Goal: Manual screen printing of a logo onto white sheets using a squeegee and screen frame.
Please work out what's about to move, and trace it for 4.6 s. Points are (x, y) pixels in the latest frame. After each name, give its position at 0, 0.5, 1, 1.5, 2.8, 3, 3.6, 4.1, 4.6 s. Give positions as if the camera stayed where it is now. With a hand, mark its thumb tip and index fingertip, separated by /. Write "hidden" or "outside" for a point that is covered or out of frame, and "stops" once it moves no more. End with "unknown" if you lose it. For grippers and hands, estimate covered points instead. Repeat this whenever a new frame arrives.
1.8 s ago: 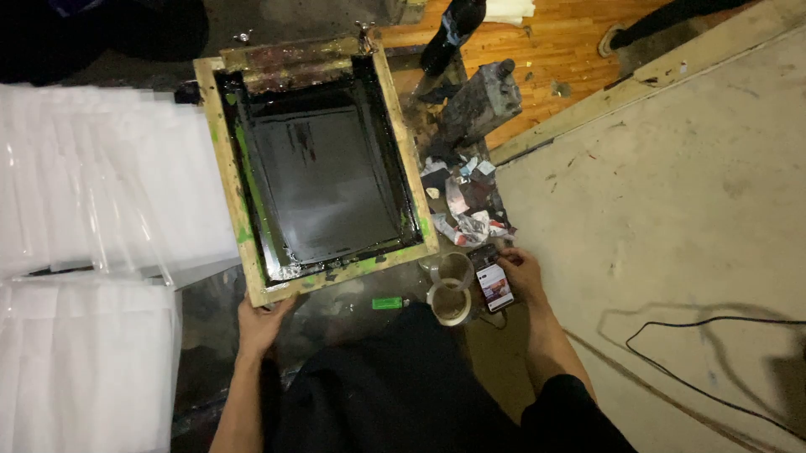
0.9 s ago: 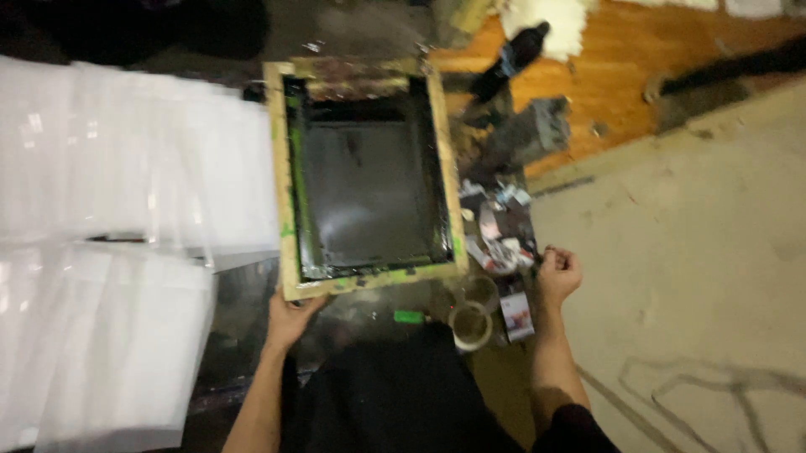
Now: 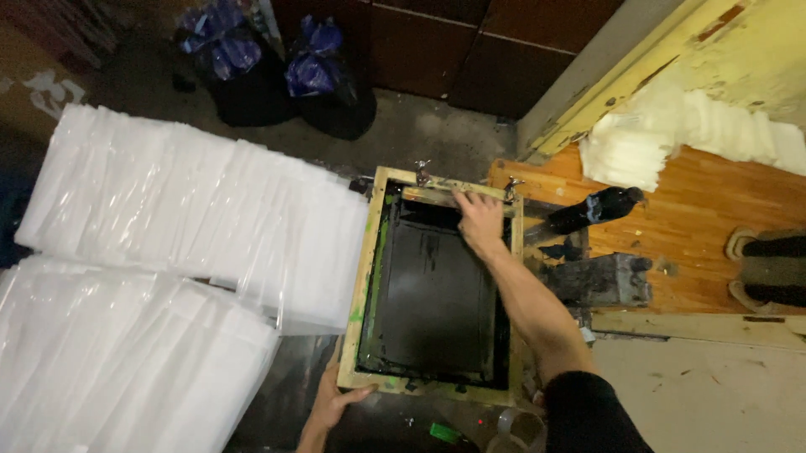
wooden screen printing frame: (436, 284) (439, 286) (437, 289) (434, 281) (524, 225) (528, 214) (528, 224) (508, 223) (489, 233)
wooden squeegee: (458, 204) (442, 316) (448, 324) (445, 263) (584, 163) (591, 148) (587, 160) (574, 160) (556, 178)
white plastic sheet: hidden hidden hidden hidden (431, 291) (321, 289) (171, 294) stops
white plastic sheet: hidden hidden hidden hidden hidden hidden (337, 266) (428, 299) (437, 311)
left hand: (374, 388)/(371, 369) (373, 391)/(372, 362) (374, 388)/(349, 386) (368, 385)/(350, 367) (381, 307)/(378, 315) (271, 332)/(270, 332) (363, 288)/(366, 267) (463, 344)/(451, 303) (464, 346)/(448, 311)
right hand: (470, 216)/(455, 190) (454, 330)/(446, 316) (448, 346)/(455, 317) (446, 273)/(445, 251) (585, 202)/(619, 154) (587, 181)/(625, 139) (586, 200)/(614, 156) (576, 196)/(602, 155) (571, 222)/(591, 180)

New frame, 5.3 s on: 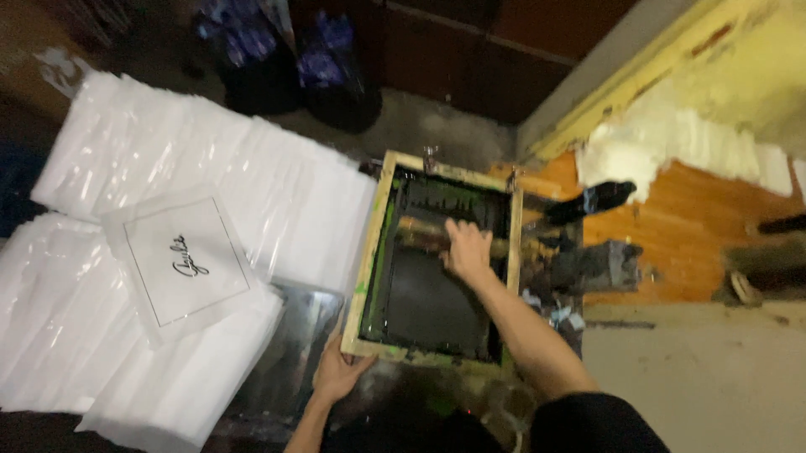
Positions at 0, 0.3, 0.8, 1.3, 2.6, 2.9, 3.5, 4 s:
wooden screen printing frame: (438, 262) (436, 260) (438, 260) (454, 254) (507, 177) (519, 183) stops
wooden squeegee: (451, 239) (447, 315) (453, 207) (466, 318) (590, 131) (589, 128) (579, 123) (578, 121)
white plastic sheet: hidden hidden hidden hidden (208, 129) (186, 125) stops
white plastic sheet: hidden hidden hidden hidden hidden (325, 238) (426, 268) (435, 275)
left hand: (375, 354)/(366, 340) (372, 356)/(355, 339) (370, 355)/(343, 323) (381, 348)/(364, 338) (198, 169)/(203, 181) (310, 246)/(292, 216) (441, 316)/(437, 283) (454, 322)/(448, 285)
right hand: (446, 255)/(449, 227) (442, 331)/(446, 305) (449, 230)/(452, 198) (470, 333)/(468, 306) (593, 163)/(621, 117) (594, 157)/(620, 117) (583, 158)/(610, 118) (582, 164)/(608, 118)

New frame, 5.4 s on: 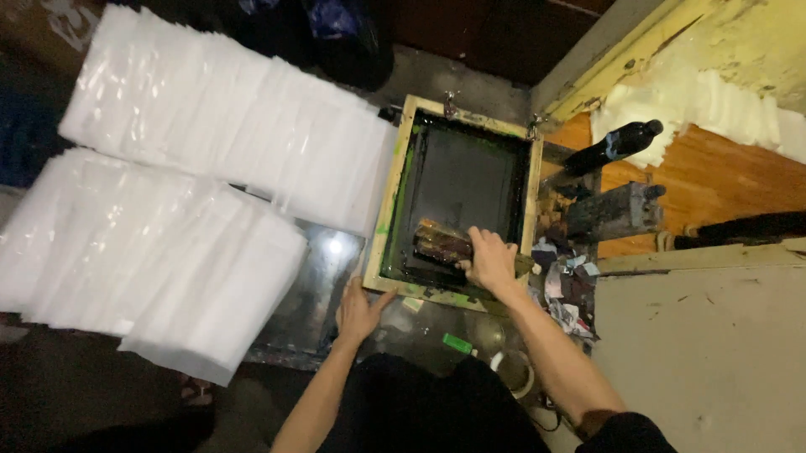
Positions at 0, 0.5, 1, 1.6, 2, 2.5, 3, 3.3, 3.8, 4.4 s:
wooden screen printing frame: (458, 205) (455, 202) (475, 189) (531, 127) (530, 103) (548, 107) (541, 96) (548, 89) (535, 108) (456, 208)
wooden squeegee: (469, 250) (468, 167) (496, 243) (612, 64) (611, 35) (628, 52) (598, 26) (598, 28) (595, 56) (480, 126)
white plastic sheet: hidden hidden hidden (458, 226) (308, 192) (184, 140) stops
white plastic sheet: hidden hidden hidden hidden hidden (234, 304) (412, 252) (458, 212) (459, 213) hidden
left hand: (395, 292)/(369, 288) (384, 295)/(367, 292) (411, 259)/(399, 242) (412, 258)/(405, 257) (251, 231)/(253, 241) (240, 314)/(234, 279) (426, 258)/(409, 230) (478, 223)/(451, 195) (476, 216)/(443, 196) (399, 296)/(389, 286)
right hand: (464, 268)/(470, 240) (462, 186)/(469, 153) (507, 261)/(501, 229) (616, 107)/(648, 53) (629, 95)/(632, 86) (645, 100)/(646, 68) (602, 63)/(634, 13) (597, 66)/(634, 17) (598, 98)/(626, 52) (481, 135)/(475, 110)

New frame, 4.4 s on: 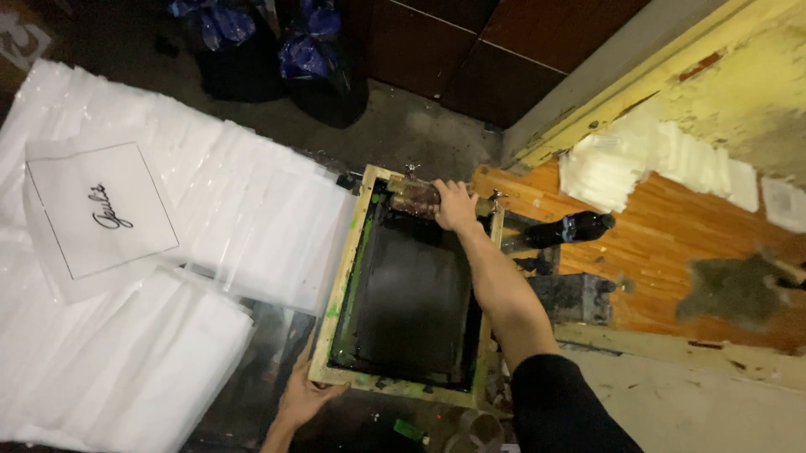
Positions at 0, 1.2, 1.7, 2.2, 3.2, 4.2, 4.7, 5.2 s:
wooden screen printing frame: (411, 284) (411, 282) (412, 281) (414, 284) (410, 280) (474, 260) (480, 209) (485, 173)
wooden squeegee: (438, 201) (434, 207) (434, 207) (434, 202) (413, 333) (530, 223) (543, 160) (553, 113)
white plastic sheet: hidden hidden hidden hidden hidden (409, 297) (215, 296) (17, 328)
left hand: (346, 383)/(337, 368) (348, 382)/(329, 362) (344, 382)/(327, 360) (348, 383)/(336, 353) (333, 385)/(312, 363) (356, 307)/(344, 295) (166, 373)/(179, 371) (85, 364)/(25, 391)
right hand: (439, 211)/(434, 185) (521, 434)/(532, 429) (560, 423)/(565, 421) (426, 216)/(442, 181) (401, 344)/(412, 330) (533, 270)/(560, 221) unknown

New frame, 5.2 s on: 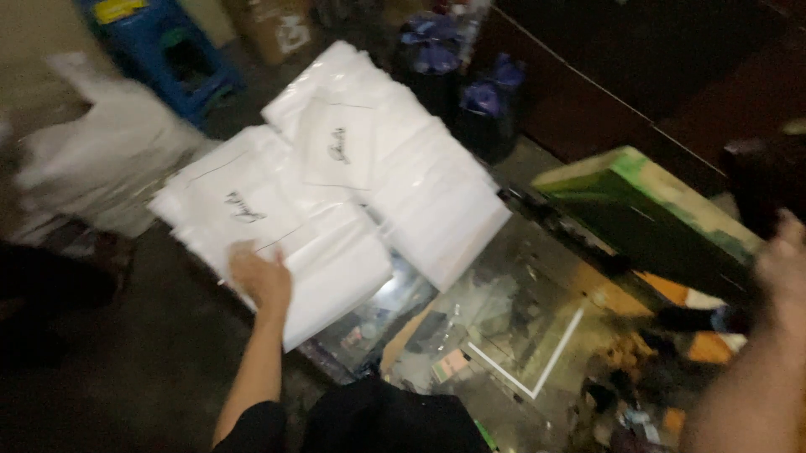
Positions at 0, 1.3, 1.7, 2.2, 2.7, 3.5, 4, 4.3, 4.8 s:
wooden screen printing frame: (661, 226) (702, 241) (703, 243) (547, 295) (533, 296) (526, 300) (569, 284) (629, 271) (630, 253)
wooden squeegee: (768, 189) (783, 195) (780, 195) (553, 324) (530, 320) (568, 251) (578, 351) (694, 263) (719, 244)
left hand: (277, 248)/(240, 246) (521, 358)/(530, 328) (521, 359)/(532, 330) (456, 348)/(445, 331) (439, 350)/(431, 326) (416, 347)/(418, 312) (466, 318)/(455, 304) (576, 405)/(571, 380) outside
right hand: (777, 243)/(784, 212) (766, 218)/outside (766, 215)/outside (548, 334)/(556, 315) (518, 344)/(536, 306) (562, 268)/(570, 246) (586, 378)/(599, 349) (702, 315)/(738, 278) (718, 295)/(760, 258)

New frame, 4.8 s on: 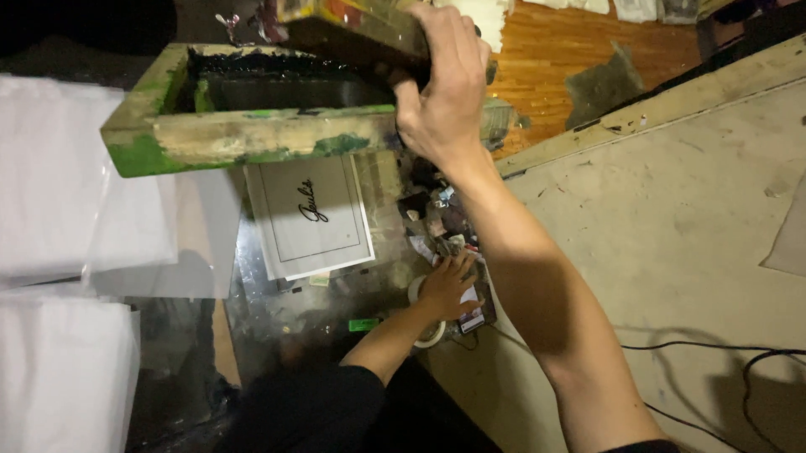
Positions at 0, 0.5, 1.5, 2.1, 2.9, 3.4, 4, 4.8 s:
wooden screen printing frame: (302, 111) (293, 99) hidden (373, 49) (375, 49) (354, 52) (340, 54) (309, 184)
wooden squeegee: (365, 28) (368, 20) hidden outside outside outside outside (341, 197)
white plastic sheet: (311, 205) (311, 205) (311, 205) (203, 218) (76, 182) stops
white plastic sheet: (166, 233) (166, 233) (166, 233) (180, 224) (198, 213) (287, 207) (311, 199) hidden
left hand: (482, 302)/(474, 276) (479, 303)/(470, 277) (275, 264)/(264, 265) (159, 282)/(161, 282) (172, 258)/(164, 239) (345, 245)/(335, 221) (359, 248)/(355, 219) (286, 310)/(238, 292)
right hand: (408, 88)/(405, 17) (397, 52)/outside unknown

